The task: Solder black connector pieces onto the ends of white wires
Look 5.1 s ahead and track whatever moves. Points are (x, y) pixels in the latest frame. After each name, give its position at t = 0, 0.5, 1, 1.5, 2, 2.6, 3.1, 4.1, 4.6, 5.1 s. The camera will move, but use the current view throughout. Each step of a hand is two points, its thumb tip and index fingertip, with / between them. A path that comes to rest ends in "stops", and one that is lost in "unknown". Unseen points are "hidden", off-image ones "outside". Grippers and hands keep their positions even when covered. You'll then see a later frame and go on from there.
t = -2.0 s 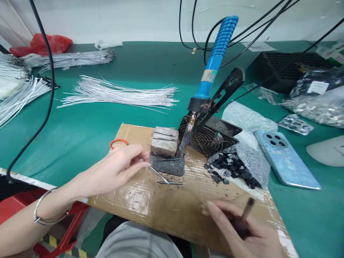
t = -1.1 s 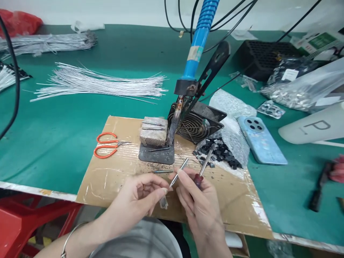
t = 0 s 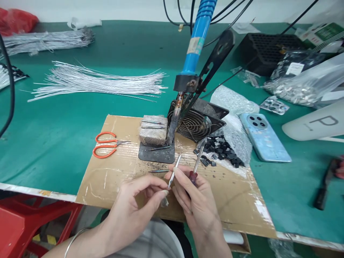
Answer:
shiny silver soldering tip: (175, 171) (175, 171) (178, 170) (174, 170) (171, 170) (166, 164) (166, 163) (170, 155) stops
screwdriver with dark red handle: (195, 171) (193, 169) (197, 170) (194, 170) (194, 169) (188, 164) (185, 163) (209, 161) (207, 157) (213, 151)
left hand: (166, 191)/(170, 192) (167, 192)/(170, 192) (172, 194)/(164, 204) (166, 188)/(170, 187) (166, 187)/(169, 188) (163, 177)/(163, 180) (164, 171)/(163, 176) (170, 151)/(169, 156) stops
right hand: (175, 169)/(169, 170) (176, 168)/(169, 168) (178, 168)/(171, 166) (175, 167)/(169, 167) (172, 165)/(171, 168) (164, 159)/(165, 160) (162, 157)/(164, 156) (206, 159)/(207, 160) (204, 156)/(206, 159) (201, 154)/(207, 153)

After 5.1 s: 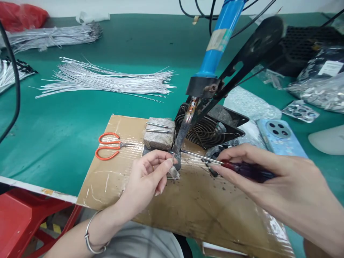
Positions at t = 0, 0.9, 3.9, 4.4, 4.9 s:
shiny silver soldering tip: (174, 156) (174, 157) (172, 147) stops
orange-handled scissors: (113, 145) (113, 145) (113, 145) (113, 146) (107, 150)
right hand: (213, 167)/(219, 165) (223, 165)/(223, 162) unknown

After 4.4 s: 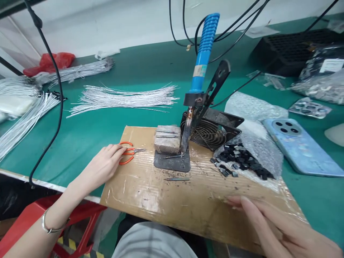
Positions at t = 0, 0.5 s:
left hand: (120, 157)/(129, 150) (117, 160)/(120, 158)

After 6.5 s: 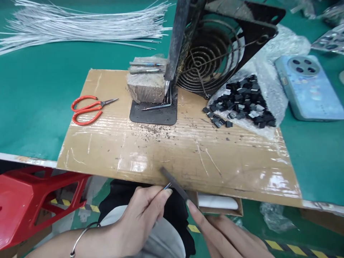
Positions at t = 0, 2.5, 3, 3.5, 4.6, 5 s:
flat metal file: hidden (174, 180) (181, 196) (174, 179) (173, 175) (172, 174)
left hand: (166, 186)/(158, 218) (162, 196)/(164, 220) (163, 198)/(166, 208) (164, 194)/(165, 220) (165, 194)/(163, 212) (165, 195)/(164, 212)

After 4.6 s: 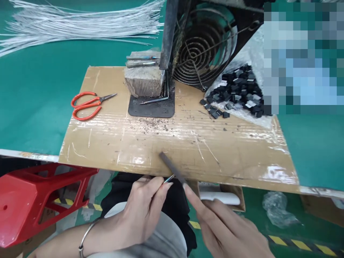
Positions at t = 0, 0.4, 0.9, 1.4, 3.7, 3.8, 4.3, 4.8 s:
flat metal file: (172, 167) (172, 166) (175, 170) (181, 184) hidden (176, 171) (173, 167) (180, 184)
left hand: (165, 185)/(162, 203) (165, 187)/(163, 203) (165, 185)/(157, 202) (165, 187)/(156, 203) (165, 193)/(172, 193) (164, 190)/(173, 192) (164, 195)/(172, 192) (165, 191)/(169, 205)

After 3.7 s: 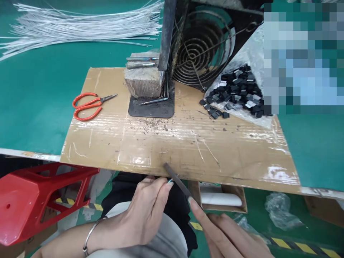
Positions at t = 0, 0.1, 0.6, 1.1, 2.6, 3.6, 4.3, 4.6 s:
tarnished metal soldering tip: (170, 182) (170, 180) (171, 179) (170, 181) (171, 181) (169, 181) (167, 174) (166, 179)
flat metal file: hidden (175, 170) (172, 166) (179, 183) (179, 183) (175, 175) (176, 166) (174, 174)
left hand: (164, 192)/(172, 192) (163, 190)/(172, 191) (163, 194)/(171, 191) (165, 190)/(168, 204) (166, 185)/(169, 201) (167, 183)/(165, 202) (165, 177)/(156, 206) (164, 182)/(158, 201)

